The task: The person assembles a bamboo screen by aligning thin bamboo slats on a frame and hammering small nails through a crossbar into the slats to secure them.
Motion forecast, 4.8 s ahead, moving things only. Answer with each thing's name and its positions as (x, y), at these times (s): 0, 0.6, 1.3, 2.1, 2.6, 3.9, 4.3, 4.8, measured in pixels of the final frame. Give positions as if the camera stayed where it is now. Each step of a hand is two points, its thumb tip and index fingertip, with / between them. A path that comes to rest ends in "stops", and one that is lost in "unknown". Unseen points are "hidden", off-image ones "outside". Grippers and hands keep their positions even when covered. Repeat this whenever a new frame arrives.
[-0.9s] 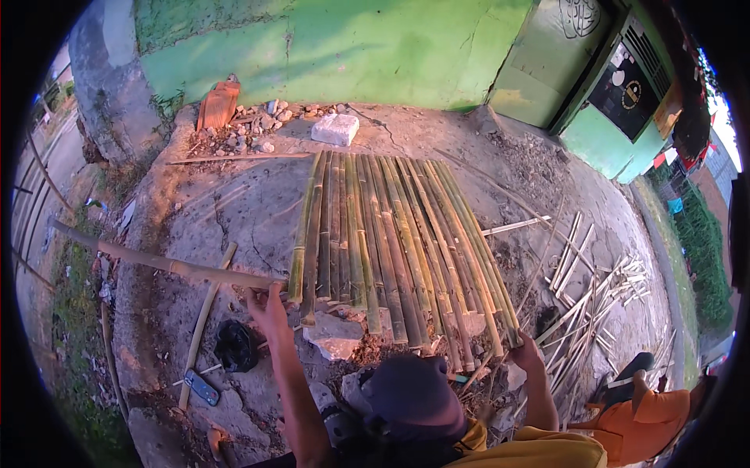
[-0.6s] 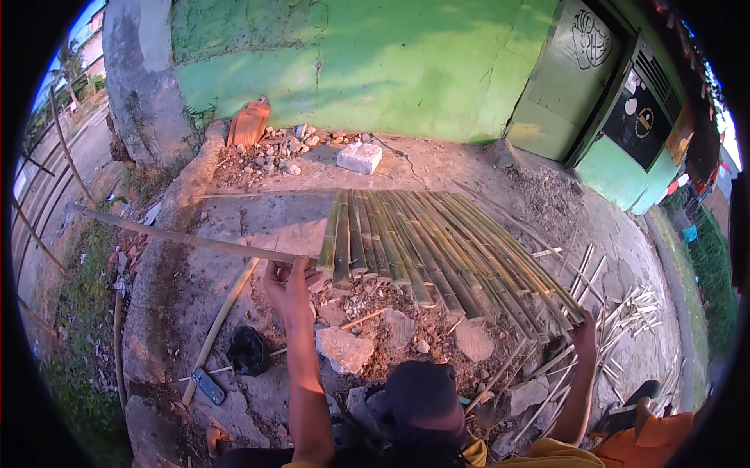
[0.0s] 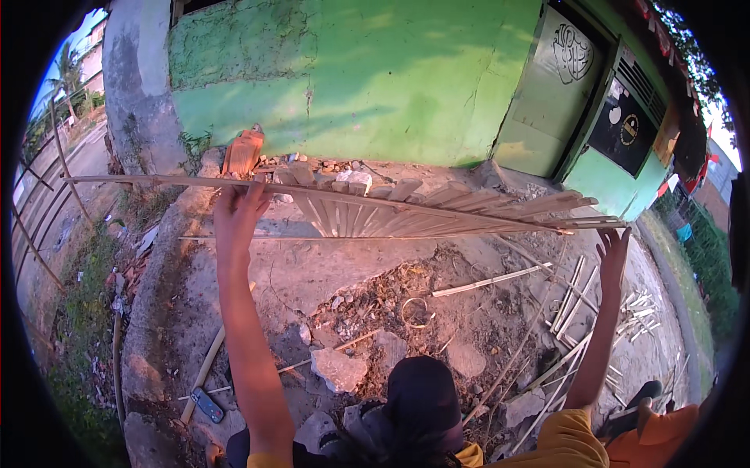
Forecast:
bamboo slat screen with crossbars: (393, 213) (435, 187) (402, 182) (412, 166) (407, 159) (406, 159) (389, 152) (395, 150)
left hand: (258, 174)/(258, 182) (272, 163)/(262, 152) (301, 172)/(274, 148) (275, 165)/(266, 144) (177, 160)/(148, 125) (141, 188)/(126, 177) (124, 188)/(114, 172) (124, 183)/(117, 169)
right hand: (626, 229)/(611, 221) (575, 191)/(589, 177) (527, 176)/(549, 179) (507, 126)/(512, 131) (474, 113)/(489, 116) (456, 92)/(460, 93) (422, 114)/(446, 95) (439, 109)/(452, 96)

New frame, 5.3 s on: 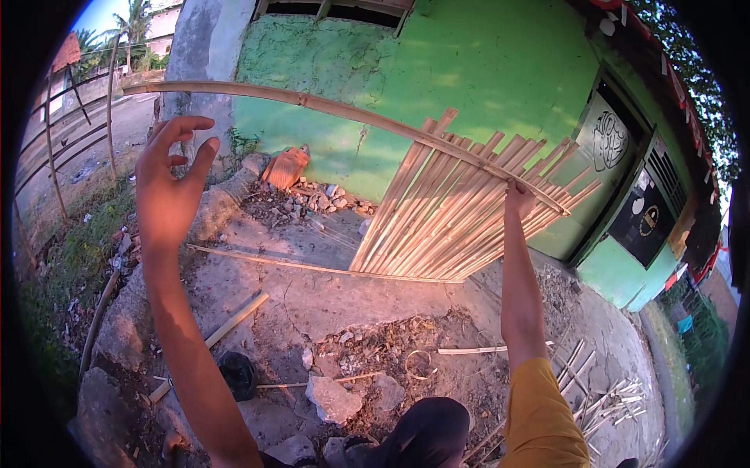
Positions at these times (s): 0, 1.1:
bamboo slat screen with crossbars: (448, 208) (447, 279)
left hand: (211, 137)/(207, 120) (359, 292)/(381, 242)
right hand: (513, 176)/(515, 178) (538, 300)/(543, 295)

